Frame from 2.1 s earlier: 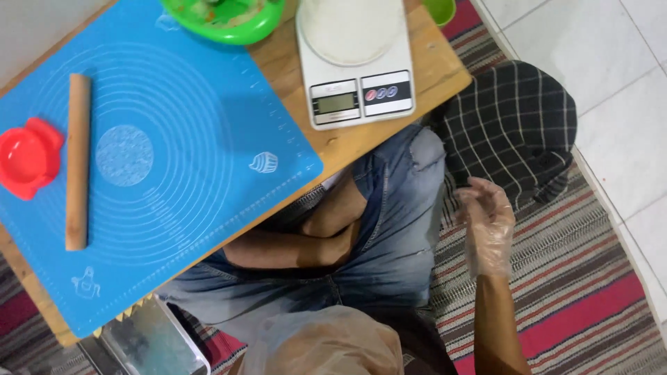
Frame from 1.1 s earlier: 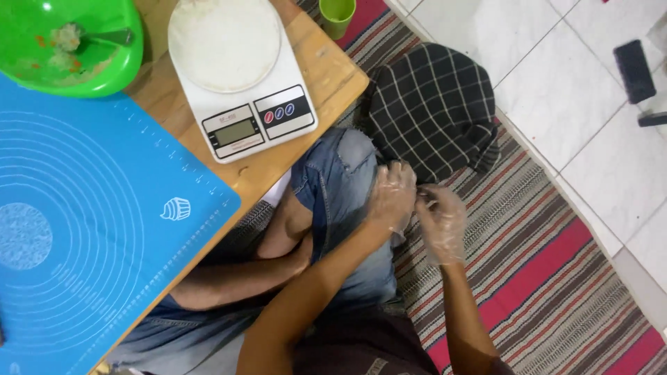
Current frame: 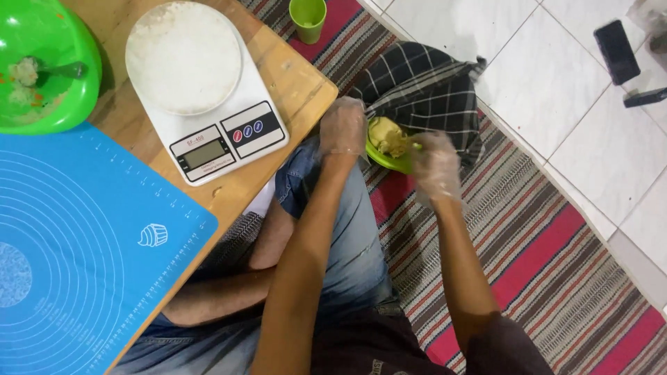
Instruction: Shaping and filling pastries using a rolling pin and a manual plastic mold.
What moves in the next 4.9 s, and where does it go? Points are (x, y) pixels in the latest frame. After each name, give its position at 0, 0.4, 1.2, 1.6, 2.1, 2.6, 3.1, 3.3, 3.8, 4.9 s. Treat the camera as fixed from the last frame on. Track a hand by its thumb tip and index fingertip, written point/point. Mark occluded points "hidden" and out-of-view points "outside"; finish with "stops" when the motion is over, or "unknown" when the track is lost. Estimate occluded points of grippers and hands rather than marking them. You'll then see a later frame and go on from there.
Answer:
black checkered cloth: (422, 96) (419, 103) (403, 89) (402, 91) (400, 93) (398, 117) stops
small piece of yellow dough: hidden hidden hidden hidden hidden (416, 146) (419, 151) (435, 154) (468, 141) hidden
left hand: (354, 115)/(353, 118) (357, 119)/(357, 124) (354, 118)/(356, 120) (354, 111)/(356, 117) (371, 104)/(372, 100) (405, 139)/(407, 138) (399, 137)/(400, 136) (393, 141)/(398, 143) (396, 188)/(398, 167) (192, 342)/(197, 337)
right hand: (416, 141)/(412, 138) (398, 148)/(400, 142) (415, 134)/(419, 129) (411, 147)/(414, 139) (407, 142)/(407, 139) (418, 139)/(414, 136) (416, 150)/(415, 146) (423, 151)/(420, 144) (440, 161)/(451, 136) (193, 173)/(187, 186)

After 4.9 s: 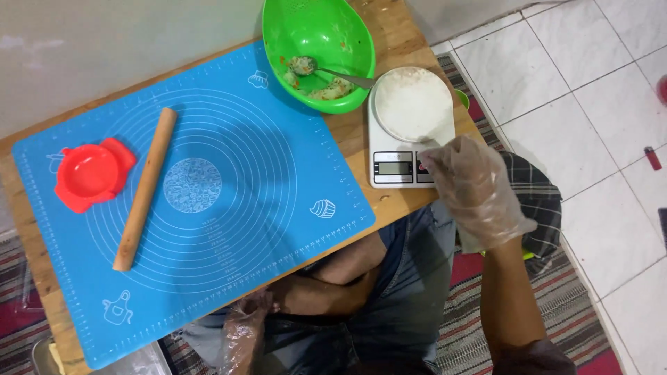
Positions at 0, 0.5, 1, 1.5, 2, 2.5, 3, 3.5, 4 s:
black checkered cloth: (532, 200) (532, 200) (532, 200) (532, 200) (532, 200) (532, 200) (532, 200) (532, 200) (495, 169)
small piece of yellow dough: hidden hidden (460, 173) (463, 169) (459, 126) (415, 96) (421, 92) stops
left hand: (268, 300)/(267, 300) (267, 300)/(266, 300) (268, 298)/(267, 293) (262, 295)/(259, 292) (263, 294)/(262, 288) (264, 295)/(262, 290) (264, 294)/(261, 288) (273, 289)/(272, 283) (423, 227)/(425, 215)
right hand: (435, 158)/(436, 163) (428, 174)/(426, 167) (450, 176)/(454, 157) (456, 176)/(469, 158) (447, 141)/(481, 109) (419, 107)/(432, 93) (530, 157)/(536, 160) (495, 212)/(502, 208) (514, 206)/(538, 179)

